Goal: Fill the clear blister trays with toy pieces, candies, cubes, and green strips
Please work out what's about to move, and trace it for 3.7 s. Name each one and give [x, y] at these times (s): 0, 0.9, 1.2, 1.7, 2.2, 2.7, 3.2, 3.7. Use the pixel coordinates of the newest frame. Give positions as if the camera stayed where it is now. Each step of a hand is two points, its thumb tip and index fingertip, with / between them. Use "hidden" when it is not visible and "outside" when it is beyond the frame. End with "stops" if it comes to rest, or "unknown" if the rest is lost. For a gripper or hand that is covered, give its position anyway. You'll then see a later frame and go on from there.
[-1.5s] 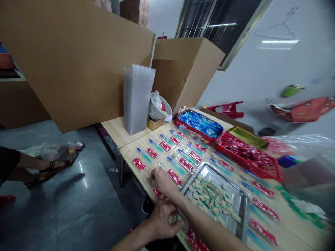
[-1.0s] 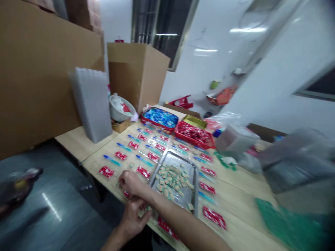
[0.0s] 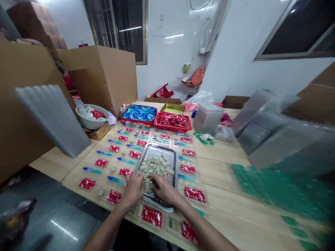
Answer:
small stack of green and tan pieces: [147, 185] [147, 187] [159, 184] [154, 185] [160, 189] stops
left hand: [140, 183]/[144, 183] [143, 188]/[147, 187] [152, 191]/[157, 191] [145, 190]/[150, 190] [153, 196]/[160, 190] [155, 195]/[161, 189] stops
right hand: [156, 188]/[152, 185] [161, 187]/[158, 186] [165, 187]/[161, 185] [161, 185]/[158, 187] [167, 193]/[163, 194] [165, 198]/[163, 196] [166, 195]/[162, 193] [166, 193]/[161, 192]

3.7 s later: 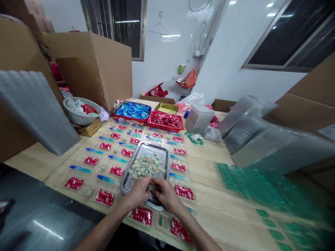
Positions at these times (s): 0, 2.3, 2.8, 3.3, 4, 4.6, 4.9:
small stack of green and tan pieces: [151, 187] [109, 131] [107, 134] hidden hidden hidden hidden
right hand: [157, 191]/[152, 190] [106, 128]/[108, 128] [109, 133]/[107, 132] [128, 141]/[127, 142] [159, 179]/[156, 180] [153, 183]/[151, 182] [155, 185]/[151, 184]

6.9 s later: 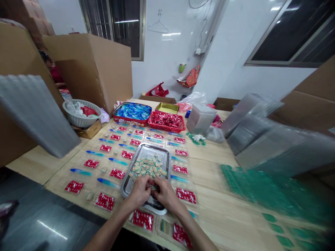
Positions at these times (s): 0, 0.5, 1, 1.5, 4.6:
left hand: [146, 189]/[152, 186] [146, 192]/[152, 189] [148, 192]/[153, 189] [148, 192]/[153, 190] [123, 194]/[126, 189]
right hand: [156, 191]/[152, 188] [158, 192]/[153, 189] [159, 193]/[154, 188] [159, 193]/[154, 187] [101, 145]/[98, 146]

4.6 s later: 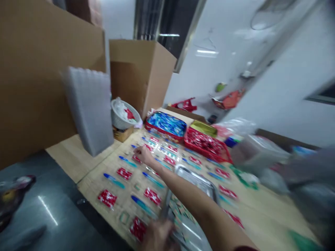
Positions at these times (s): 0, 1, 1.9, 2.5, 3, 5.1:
small stack of green and tan pieces: hidden [185, 222] [197, 234] [196, 237] [195, 237] [113, 166]
left hand: [179, 247]/[179, 237] [181, 225]/[181, 220] [184, 238]/[195, 234] [187, 241]/[196, 236] [186, 241]/[195, 235] unknown
right hand: [139, 156]/[134, 156] outside [201, 244]/[197, 242] [202, 249]/[195, 240] [202, 250]/[193, 239] [116, 165]/[115, 164]

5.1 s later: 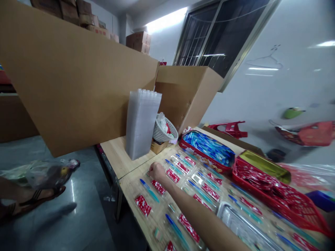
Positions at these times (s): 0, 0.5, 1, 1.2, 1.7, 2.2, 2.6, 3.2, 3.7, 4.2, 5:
small stack of green and tan pieces: [149, 174] [150, 175] [170, 169] stops
right hand: [151, 174]/[150, 172] [153, 174]/[150, 173] [160, 181]/[155, 179] [215, 216]/[209, 216] outside outside outside outside outside outside outside

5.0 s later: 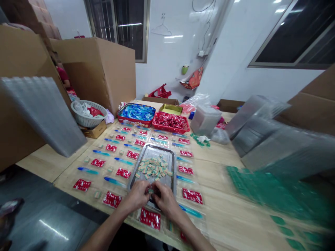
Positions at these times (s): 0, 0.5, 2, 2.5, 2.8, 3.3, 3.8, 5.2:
metal tray of green and tan pieces: [153, 174] [153, 174] [153, 174] [153, 174] [153, 174] [153, 174] [153, 174] [130, 175]
small stack of green and tan pieces: [151, 190] [150, 189] [68, 182] stops
right hand: [156, 196]/[152, 192] [155, 193]/[150, 194] [72, 178]/[71, 178] [72, 181]/[72, 180] [75, 177]/[72, 180] [140, 169]/[142, 173] [163, 190]/[158, 192] [153, 186]/[152, 188]

